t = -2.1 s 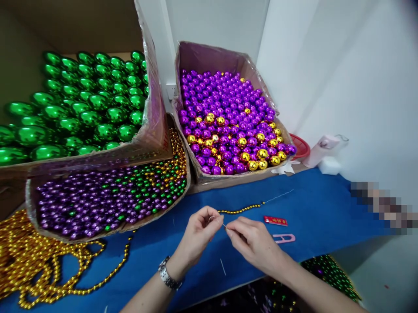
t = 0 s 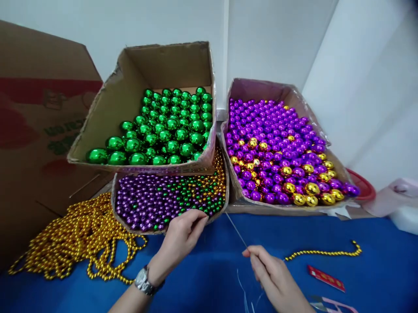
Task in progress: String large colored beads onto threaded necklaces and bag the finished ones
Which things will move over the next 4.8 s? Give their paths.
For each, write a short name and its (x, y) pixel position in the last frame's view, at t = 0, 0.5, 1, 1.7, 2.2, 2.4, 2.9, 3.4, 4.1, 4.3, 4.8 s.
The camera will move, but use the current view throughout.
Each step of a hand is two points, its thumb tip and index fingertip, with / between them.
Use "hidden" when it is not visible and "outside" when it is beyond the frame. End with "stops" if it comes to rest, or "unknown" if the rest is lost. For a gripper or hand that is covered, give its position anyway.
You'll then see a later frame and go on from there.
long metal needle: (238, 232) (242, 228) (242, 227) (238, 225) (246, 224) (253, 218) (295, 217) (285, 214) (254, 220) (252, 221) (248, 221)
small green bead: hidden hidden hidden (223, 201) (240, 208) (262, 235) (295, 234) (293, 234) (267, 237) (264, 237) (260, 238)
large gold bead: hidden hidden hidden hidden hidden hidden hidden (269, 176) (235, 194) (233, 195) (229, 196)
left hand: (207, 218)/(208, 220) (215, 191)/(217, 191) (218, 203)/(223, 204) (223, 201)/(223, 197) (235, 205)/(233, 191) (243, 188)/(245, 184) (319, 184)/(324, 177) (275, 176)/(277, 166) (238, 194)/(239, 186) (237, 197)/(237, 188) (231, 197)/(232, 189)
right hand: (252, 256)/(244, 258) (256, 253)/(249, 255) (257, 251)/(249, 254) (255, 250)/(246, 246) (259, 245)/(250, 241) (269, 245)/(259, 240) (297, 245)/(286, 239) (297, 248)/(288, 237) (276, 251)/(267, 242) (274, 251)/(265, 243) (269, 252)/(261, 244)

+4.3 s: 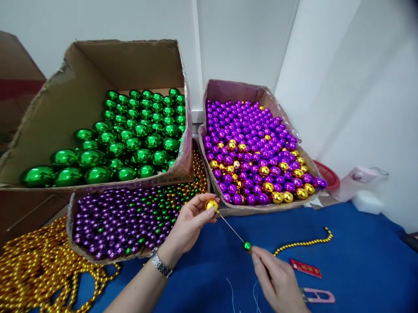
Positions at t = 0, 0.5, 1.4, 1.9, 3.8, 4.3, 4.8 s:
long metal needle: (234, 230) (231, 231) (226, 237) (224, 242) (205, 234) (211, 233) (206, 239)
small green bead: (247, 246) (244, 247) (236, 249) (234, 252) (216, 252) (222, 250) (219, 256)
large gold bead: (212, 207) (208, 209) (212, 226) (209, 231) (209, 240) (214, 239) (211, 245)
left hand: (216, 209)/(216, 198) (209, 210)/(211, 200) (219, 233)/(214, 217) (216, 240)/(211, 222) (155, 157)/(156, 148) (167, 169)/(170, 168) (165, 232)/(169, 233)
right hand: (257, 260)/(248, 253) (253, 261)/(244, 254) (243, 259)/(236, 256) (241, 263)/(234, 258) (220, 260)/(217, 269) (228, 257)/(224, 266) (225, 263)/(221, 271)

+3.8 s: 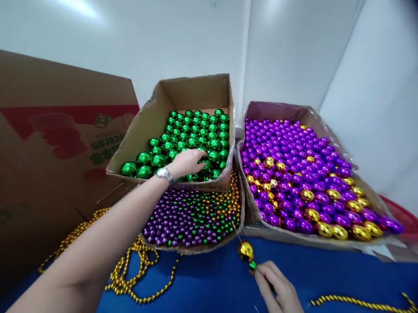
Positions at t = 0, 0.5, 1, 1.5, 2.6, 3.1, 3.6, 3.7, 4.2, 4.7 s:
long metal needle: (242, 244) (246, 245) (241, 250) (235, 252) (245, 249) (241, 249) (237, 250) (233, 252) (230, 255) (231, 266)
small green bead: (253, 265) (258, 266) (254, 271) (249, 273) hidden hidden hidden hidden hidden hidden
large gold bead: (246, 251) (250, 252) (246, 257) (239, 260) (248, 273) (251, 289) (254, 307) (254, 309) (248, 307) (246, 303)
small purple bead: hidden hidden hidden (218, 229) (243, 272) (246, 286) (251, 303) (251, 306) (244, 302) (238, 293)
large green bead: hidden hidden hidden hidden hidden (208, 166) (196, 204) (198, 220) (200, 233) (214, 251)
left hand: (205, 164)/(206, 157) (223, 176)/(223, 174) (203, 231)/(206, 233) (218, 227)/(221, 223) (233, 227)/(238, 226) (204, 177)/(215, 164) (196, 210)/(197, 186) (194, 223)/(201, 203) (197, 232)/(203, 218) (221, 262)/(220, 230)
right hand: (258, 274)/(253, 284) (265, 276)/(260, 283) (261, 281)/(256, 288) (259, 283)/(251, 282) (255, 267)/(248, 273) unknown

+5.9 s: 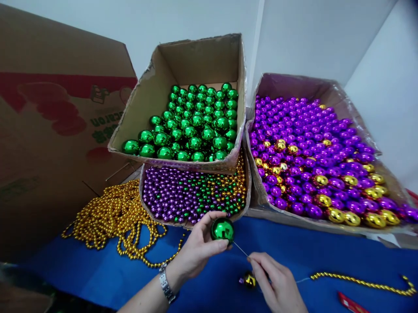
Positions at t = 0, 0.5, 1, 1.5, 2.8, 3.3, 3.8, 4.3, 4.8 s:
long metal needle: (237, 246) (238, 233) (244, 231) (248, 230) (248, 231) (246, 243) (255, 236) (369, 255) outside
short gold bead strand with thread: (367, 283) (367, 283) (367, 283) (367, 283) (367, 283) (367, 283) (367, 283) (311, 257) (345, 245)
small green bead: hidden hidden hidden hidden hidden hidden hidden (285, 240) (289, 251)
large gold bead: (250, 281) (250, 280) (253, 277) (260, 273) (260, 275) (261, 276) (261, 277) (278, 237) (279, 247)
small purple bead: (242, 281) (243, 277) (249, 264) hidden hidden hidden hidden hidden hidden
large green bead: (222, 231) (244, 245) (249, 243) (251, 242) (250, 238) (243, 244) (252, 255) (255, 235) (269, 271)
small gold bead: hidden hidden hidden hidden (235, 206) (240, 230) (251, 235) (260, 240) (269, 283)
left hand: (230, 244)/(226, 216) (223, 208)/(225, 200) (231, 194)/(234, 192) (231, 193)/(233, 193) (234, 207)/(235, 203) (238, 225)/(239, 227) (254, 227)/(258, 227) (268, 252)/(271, 241) (286, 237)/(294, 227)
right hand: (255, 265)/(247, 263) (261, 263)/(255, 264) (268, 260)/(260, 262) (272, 260)/(263, 261) (268, 260)/(261, 260) (260, 260)/(254, 260) (257, 243)/(249, 244) (359, 242)/(337, 235) (382, 274)/(354, 265)

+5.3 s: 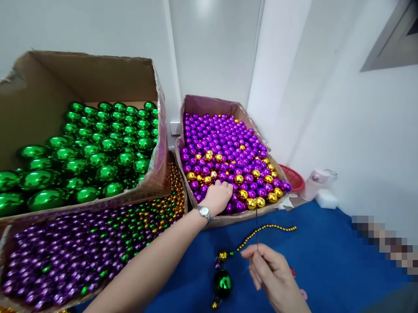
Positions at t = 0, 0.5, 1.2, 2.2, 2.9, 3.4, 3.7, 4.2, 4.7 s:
long metal needle: (257, 226) (226, 236) (205, 258) (198, 255) (193, 260) (192, 263) (194, 257) (219, 236) (221, 235)
large purple bead: hidden (205, 205) (182, 233) (206, 265) (201, 269) (198, 271) (201, 268) (225, 252) (228, 250)
small green bead: hidden hidden hidden hidden (170, 237) (169, 240) (178, 242) (221, 240) (222, 238)
left hand: (227, 195)/(232, 193) (202, 206)/(205, 196) (181, 232)/(182, 222) (150, 232)/(159, 233) (168, 239)/(169, 233) (168, 238)/(166, 236) (176, 241)/(174, 237) (244, 189)/(239, 181) (209, 198)/(210, 192)
right hand: (253, 252)/(241, 259) (239, 265)/(230, 265) (223, 284)/(214, 281) (217, 284)/(210, 287) (213, 286)/(205, 288) (211, 289)/(205, 294) (214, 284)/(206, 288) (232, 268)/(224, 268) (238, 267)/(229, 270)

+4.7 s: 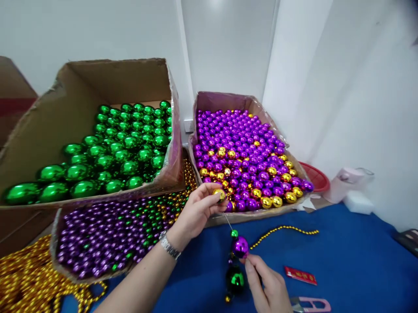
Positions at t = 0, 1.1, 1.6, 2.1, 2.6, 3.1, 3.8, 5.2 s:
long metal needle: (233, 231) (214, 249) (213, 253) (212, 258) (211, 260) (209, 261) (209, 261) (215, 252)
large purple bead: (240, 247) (221, 258) (220, 261) (221, 266) (218, 268) (216, 269) (216, 269) (224, 267)
small green bead: (234, 234) (212, 248) (211, 252) (211, 258) (209, 259) (207, 260) (207, 259) (217, 256)
large gold bead: (219, 196) (198, 237) (194, 243) (189, 247) (187, 248) (186, 249) (188, 250) (208, 245)
left hand: (221, 194)/(221, 187) (201, 238)/(203, 224) (197, 246)/(196, 233) (192, 249)/(191, 237) (189, 250)/(189, 237) (189, 250)/(189, 238) (191, 253)/(191, 239) (176, 222)/(181, 219)
right hand: (251, 265)/(241, 266) (231, 272)/(226, 272) (234, 275)/(226, 268) (231, 279)/(227, 277) (226, 279)/(223, 280) (225, 279)/(222, 281) (226, 281)/(222, 281) (231, 269)/(229, 261)

